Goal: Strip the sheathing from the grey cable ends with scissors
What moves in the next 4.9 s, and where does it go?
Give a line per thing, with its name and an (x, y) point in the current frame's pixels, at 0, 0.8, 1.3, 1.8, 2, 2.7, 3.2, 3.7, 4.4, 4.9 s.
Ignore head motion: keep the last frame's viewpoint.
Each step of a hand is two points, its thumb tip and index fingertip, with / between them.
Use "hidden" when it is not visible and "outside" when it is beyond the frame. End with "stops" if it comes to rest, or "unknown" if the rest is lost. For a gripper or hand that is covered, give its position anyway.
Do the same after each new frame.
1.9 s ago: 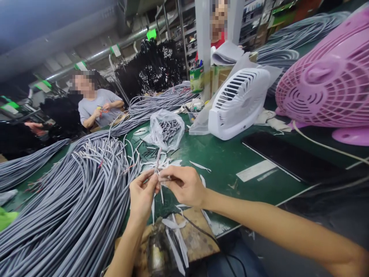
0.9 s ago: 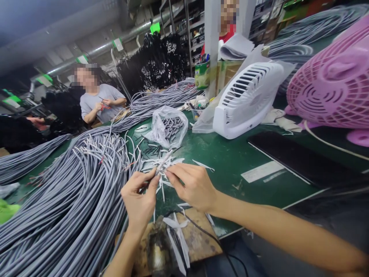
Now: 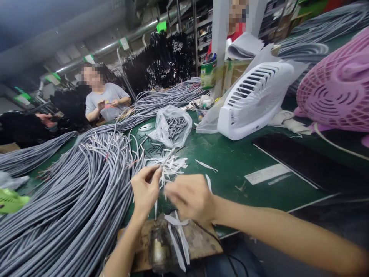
grey cable: (160, 167) (160, 169) (162, 169) (156, 167) (158, 168) (160, 172) (157, 166) (160, 170) (161, 172) (161, 176)
left hand: (161, 169)/(162, 168) (159, 171)/(160, 174) (161, 175)/(163, 170) (159, 166)/(161, 173) (162, 169)/(163, 177) (160, 168)/(159, 171) (158, 171)/(158, 168) (162, 176)/(165, 170) (164, 176)/(165, 172) (164, 179)/(165, 174)
right hand: (168, 192)/(166, 194) (171, 167)/(169, 171) (169, 167)/(168, 173) (167, 173)/(165, 177) (168, 168)/(165, 171) (168, 178)/(170, 185) (171, 161)/(169, 165) (169, 166)/(170, 172) (166, 167)/(174, 176) (164, 174)/(169, 181)

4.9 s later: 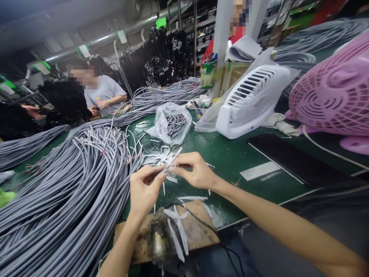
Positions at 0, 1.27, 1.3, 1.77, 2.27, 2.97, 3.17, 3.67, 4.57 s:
grey cable: (164, 170) (159, 167) (160, 167) (158, 166) (153, 162) (160, 164) (166, 167) (169, 173) (162, 169)
left hand: (167, 173)/(168, 168) (159, 166)/(155, 157) (161, 167)/(157, 157) (154, 178)/(162, 159) (161, 167)/(161, 166) (162, 171)/(162, 162) (173, 173)/(172, 170) (172, 178)/(174, 182) (165, 168)/(160, 170)
right hand: (167, 168)/(171, 176) (161, 171)/(165, 158) (162, 169)/(165, 160) (170, 160)/(170, 164) unknown

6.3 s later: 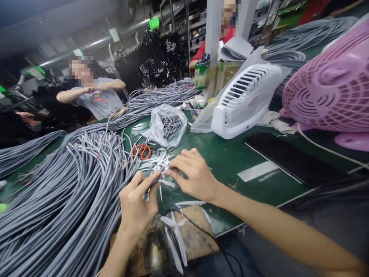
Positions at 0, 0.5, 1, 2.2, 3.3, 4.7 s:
grey cable: (160, 175) (157, 177) (154, 171) (156, 173) (147, 173) (155, 176)
left hand: (155, 181)/(160, 170) (154, 180)/(157, 172) (155, 173)/(156, 170) (159, 174)/(160, 172) (147, 175)/(148, 174) (151, 179)/(154, 178)
right hand: (165, 168)/(171, 171) (163, 184)/(171, 187) (169, 168)/(173, 172) (174, 157)/(180, 152) (161, 156)/(163, 160) (164, 164)/(168, 171)

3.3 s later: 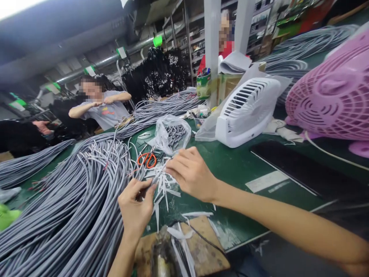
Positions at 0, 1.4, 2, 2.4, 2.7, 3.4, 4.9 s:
grey cable: (153, 182) (161, 185) (160, 183) (162, 184) (165, 180) (161, 185) (162, 182)
left hand: (153, 183)/(154, 183) (157, 188)/(161, 186) (159, 188)/(162, 183) (160, 189)/(165, 181) (159, 188)/(167, 179) (164, 187)/(150, 192) (164, 183)/(163, 185)
right hand: (166, 165)/(169, 169) (170, 173)/(174, 180) (164, 175)/(173, 185) (166, 173)/(174, 183) (163, 176)/(171, 182) (167, 190)/(161, 162) (170, 180)/(167, 186)

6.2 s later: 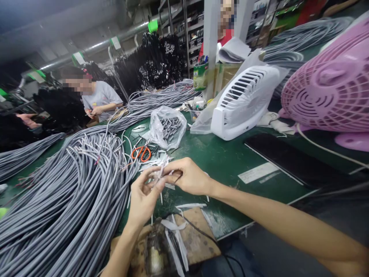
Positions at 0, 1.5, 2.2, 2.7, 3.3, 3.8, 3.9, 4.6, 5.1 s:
grey cable: (159, 178) (153, 179) (154, 177) (140, 179) (153, 184) (143, 186) (146, 182) (155, 174) (158, 176)
left hand: (164, 181)/(159, 170) (141, 168)/(146, 171) (157, 176)/(158, 174) (137, 165)/(140, 176) (153, 170)/(150, 180) (121, 167)/(132, 170) (137, 171)/(145, 164) (154, 170)/(159, 174) (156, 172)/(160, 174)
right hand: (161, 179)/(157, 180) (158, 169)/(156, 174) (158, 180)/(159, 178) (159, 177)/(160, 184) (162, 162)/(164, 166) (162, 164)/(165, 170) (162, 162)/(166, 168) (166, 173)/(166, 186) (167, 175)/(168, 188)

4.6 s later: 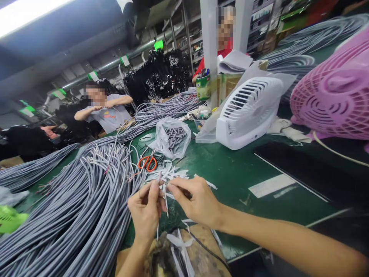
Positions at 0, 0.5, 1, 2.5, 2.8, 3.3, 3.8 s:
grey cable: (159, 186) (162, 188) (169, 188) (159, 185) (160, 186) (184, 195) (162, 194)
left hand: (158, 182)/(163, 186) (159, 185)/(164, 186) (168, 188)/(172, 181) (157, 184)/(162, 177) (158, 184)/(162, 177) (177, 187)/(179, 182) (166, 187)/(172, 196)
right hand: (169, 186)/(170, 199) (170, 188)/(172, 201) (174, 178)/(175, 190) (171, 186)/(171, 194) (171, 184)/(170, 191) (183, 159)/(182, 163) (175, 179)/(171, 183)

